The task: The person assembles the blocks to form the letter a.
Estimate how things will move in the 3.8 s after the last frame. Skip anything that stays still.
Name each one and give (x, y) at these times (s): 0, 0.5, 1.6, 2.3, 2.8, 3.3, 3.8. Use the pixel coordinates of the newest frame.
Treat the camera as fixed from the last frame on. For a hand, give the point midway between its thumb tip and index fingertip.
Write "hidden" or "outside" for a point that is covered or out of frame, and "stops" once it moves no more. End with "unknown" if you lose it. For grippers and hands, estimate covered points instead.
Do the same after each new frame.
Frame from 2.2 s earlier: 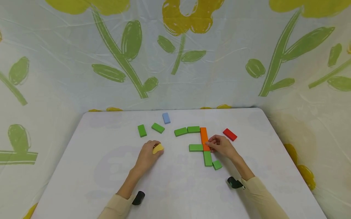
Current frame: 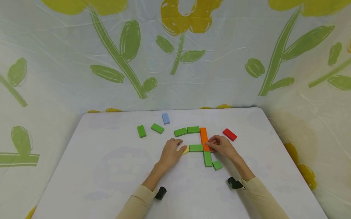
green rectangular block: (157, 128) (157, 128) (158, 127) (159, 129) (159, 133) (159, 139) (160, 147)
left hand: (186, 145) (171, 134) (159, 125) (161, 129) (162, 133) (162, 138) (164, 145)

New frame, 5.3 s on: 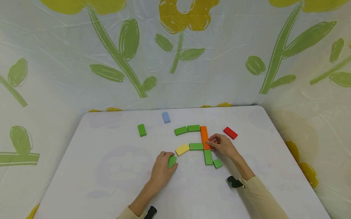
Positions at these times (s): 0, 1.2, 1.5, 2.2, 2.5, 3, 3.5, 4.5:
left hand: (176, 161) (177, 160) (178, 160) (173, 154) (163, 146) (155, 136) (147, 129) (144, 135)

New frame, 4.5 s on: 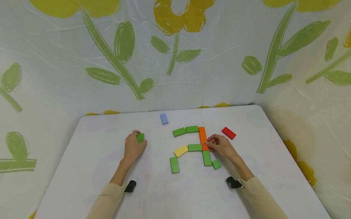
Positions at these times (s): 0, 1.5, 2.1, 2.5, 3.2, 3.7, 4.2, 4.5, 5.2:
green rectangular block: (140, 138) (167, 160) (185, 175) (189, 183) (188, 183) (186, 183) (183, 180) stops
left hand: (142, 137) (169, 161) (186, 176) (191, 183) (189, 185) (187, 184) (184, 172) (177, 160) (177, 156)

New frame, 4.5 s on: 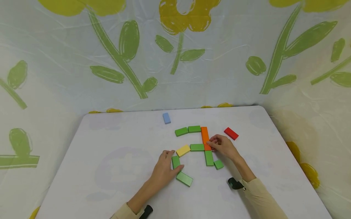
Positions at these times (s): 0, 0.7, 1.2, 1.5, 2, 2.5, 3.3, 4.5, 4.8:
light blue rectangular block: (167, 118) (167, 118) (167, 118) (167, 118) (167, 118) (167, 118) (167, 118) (168, 127) (171, 133)
left hand: (179, 159) (179, 155) (181, 154) (181, 152) (172, 136) (168, 125) (169, 117) (169, 128) (173, 134)

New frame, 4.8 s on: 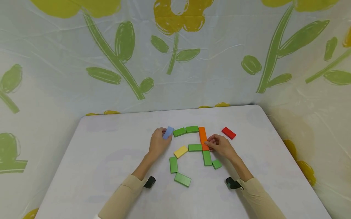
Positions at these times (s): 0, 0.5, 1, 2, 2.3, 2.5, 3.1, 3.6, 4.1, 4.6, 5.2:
light blue rectangular block: (168, 133) (176, 146) (187, 159) (198, 175) (199, 178) stops
left hand: (170, 134) (177, 147) (189, 161) (201, 178) (201, 180) (201, 181) (201, 181) (194, 169) (174, 155) (172, 158) (172, 159)
right hand: (208, 144) (208, 144) (208, 144) (208, 142) (208, 143) (208, 143) (207, 143) (207, 143) (209, 144) (213, 153) (215, 167)

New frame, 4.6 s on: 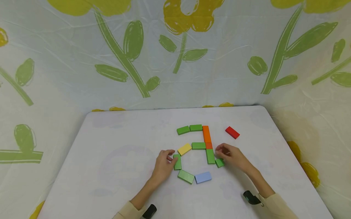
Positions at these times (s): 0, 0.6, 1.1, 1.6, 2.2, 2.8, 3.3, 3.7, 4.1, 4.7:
small green square block: (219, 163) (220, 164) (220, 169) (217, 170) (214, 170) stops
right hand: (217, 153) (220, 166) (220, 172) (218, 171) (217, 173) (217, 172) (226, 156) (234, 143) (236, 135) (235, 135)

